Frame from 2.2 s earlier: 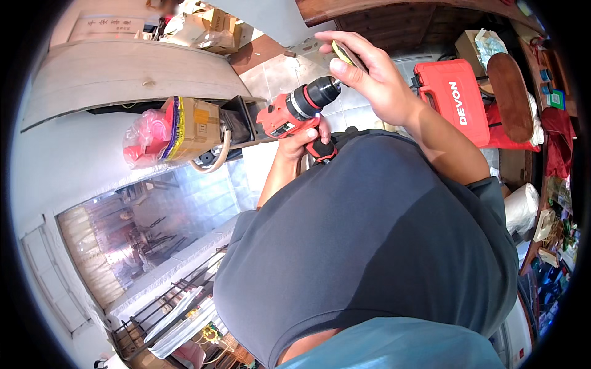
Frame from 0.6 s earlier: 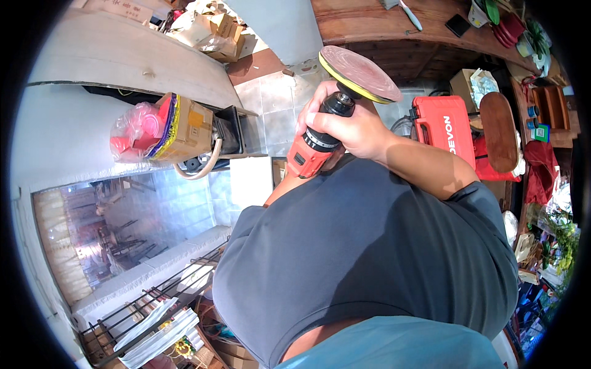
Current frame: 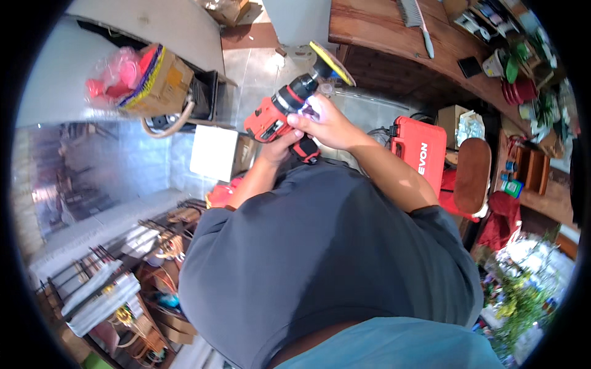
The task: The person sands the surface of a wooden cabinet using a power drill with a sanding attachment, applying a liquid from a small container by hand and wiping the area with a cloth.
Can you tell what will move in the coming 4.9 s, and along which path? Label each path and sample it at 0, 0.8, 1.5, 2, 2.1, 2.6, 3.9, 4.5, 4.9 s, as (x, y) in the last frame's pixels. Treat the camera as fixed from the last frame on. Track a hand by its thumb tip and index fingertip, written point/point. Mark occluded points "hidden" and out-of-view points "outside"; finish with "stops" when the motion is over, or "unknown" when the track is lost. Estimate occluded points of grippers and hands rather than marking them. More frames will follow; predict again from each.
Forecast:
red cordless drill with sanding pad: (280, 111) (259, 54) (323, 35) (323, 29) (322, 27) (324, 33) (326, 50) stops
left hand: (298, 133)/(299, 114) (263, 62)/(268, 60) (324, 44)/(325, 42) (323, 38)/(325, 34) (323, 38)/(325, 34) (324, 43)/(325, 40) (324, 59)/(326, 55) stops
right hand: (288, 118)/(284, 103) (311, 115)/(321, 116) (360, 104)/(375, 104) (331, 94)/(341, 91) (329, 89)/(337, 85) (320, 83)/(324, 80) (314, 95)/(320, 90) stops

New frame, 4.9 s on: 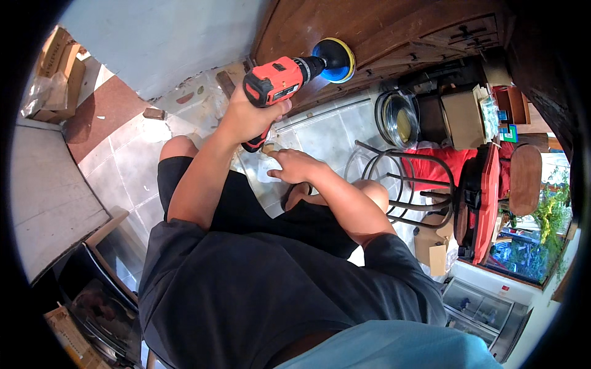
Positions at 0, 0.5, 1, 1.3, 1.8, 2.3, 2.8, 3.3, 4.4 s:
red cordless drill with sanding pad: (280, 79) (286, 68) (281, 78) (283, 79) (267, 94) (226, 86) (240, 42) (256, 61) (256, 71)
left hand: (287, 104)/(282, 88) (294, 98)/(296, 79) (287, 105)/(289, 87) (289, 106)/(291, 87) (274, 118)/(272, 101) (243, 103)/(239, 94) (252, 63)/(249, 61) (266, 81)/(264, 77) (266, 89)/(265, 86)
right hand: (269, 175)/(269, 155) (315, 81)/(277, 74) (305, 84)/(274, 78) (308, 86)/(277, 79) (291, 100)/(266, 106) (330, 85)/(344, 53) (328, 170)/(330, 142) (375, 178)/(376, 178) (374, 173)/(375, 172)

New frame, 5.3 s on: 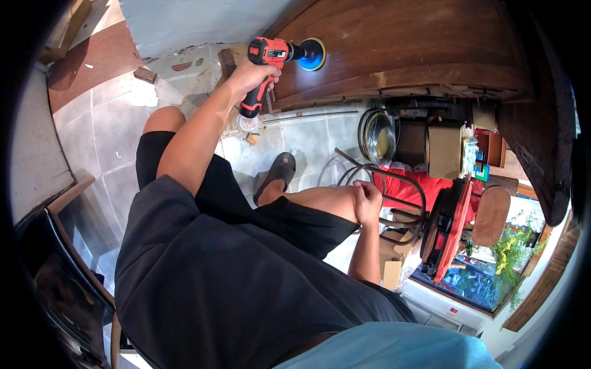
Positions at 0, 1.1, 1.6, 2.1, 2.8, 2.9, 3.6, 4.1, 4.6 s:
red cordless drill with sanding pad: (273, 53) (275, 52) (285, 48) (280, 48) (286, 45) (286, 45) (285, 56) (286, 57) (264, 56)
left hand: (280, 74)/(279, 70) (274, 74)/(279, 60) (283, 70)/(285, 62) (279, 71)/(282, 63) (283, 67)/(287, 58) (283, 68)/(287, 59) (283, 77)/(287, 64) (282, 78)/(284, 69) (269, 76)/(269, 69)
right hand: (357, 183)/(357, 183) (298, 34)/(272, 41) (306, 33)/(281, 38) (299, 33)/(275, 41) (305, 30)/(283, 36) (305, 30)/(282, 37) (305, 43)/(286, 44) (305, 44)/(284, 47) (280, 61)/(262, 71)

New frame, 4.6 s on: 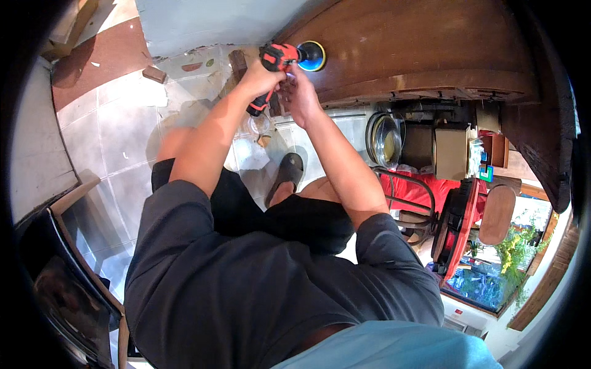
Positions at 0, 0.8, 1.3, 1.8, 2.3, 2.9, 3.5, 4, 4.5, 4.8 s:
red cordless drill with sanding pad: (281, 57) (280, 74) (280, 75) (281, 80) (281, 79) (268, 76) (262, 89) (270, 74) (354, 7) (366, 2)
left hand: (285, 77)/(286, 71) (282, 92)/(285, 83) (282, 91)/(284, 82) (282, 95)/(283, 86) (281, 94)/(283, 87) (269, 88)/(271, 86) (269, 103)/(268, 100) (268, 94)/(270, 83) (348, 36)/(343, 25) (365, 34)/(358, 21)
right hand: (298, 62)/(278, 72) (294, 61)/(270, 71) (295, 62)/(271, 74) (296, 68)/(271, 74) (297, 68)/(271, 75) (267, 89)/(261, 92) (258, 108)/(256, 108) (255, 142)/(255, 130) (287, 137)/(286, 123) (292, 154)/(293, 142)

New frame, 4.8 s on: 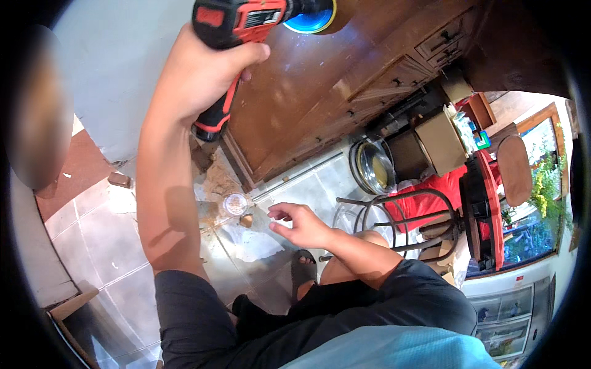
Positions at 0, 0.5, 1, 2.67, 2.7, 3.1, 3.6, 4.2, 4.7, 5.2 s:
red cordless drill with sanding pad: (249, 17) (295, 33) (283, 45) (288, 55) (287, 55) (286, 56) (290, 50) (259, 52) (258, 62) (260, 69)
left hand: (265, 51)/(255, 44) (289, 71)/(283, 52) (275, 80)/(269, 64) (274, 90)/(273, 67) (273, 89)/(273, 66) (272, 89)/(271, 67) (277, 85)/(274, 63) (248, 84)/(247, 67) (246, 91)/(243, 75) (252, 93)/(242, 82)
right hand: (272, 226)/(268, 212) (271, 241)/(267, 223) (273, 240)/(270, 223) (274, 248)/(268, 229) stops

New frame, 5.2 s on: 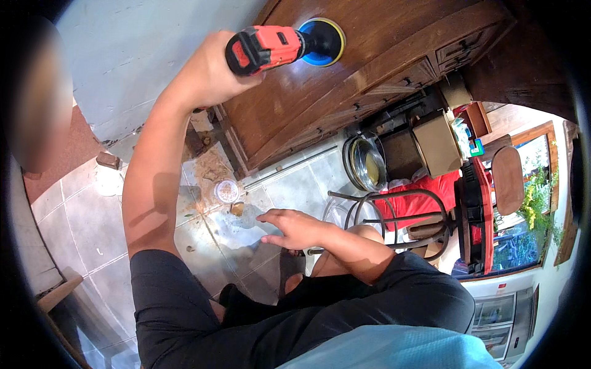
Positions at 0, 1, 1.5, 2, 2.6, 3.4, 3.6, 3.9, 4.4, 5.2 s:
red cordless drill with sanding pad: (271, 48) (262, 62) (269, 67) (268, 69) (268, 73) (270, 73) (274, 72) (274, 74) (275, 73) (273, 77)
left hand: (260, 72)/(249, 59) (248, 87)/(247, 74) (248, 89)/(250, 74) (252, 96)/(254, 79) stops

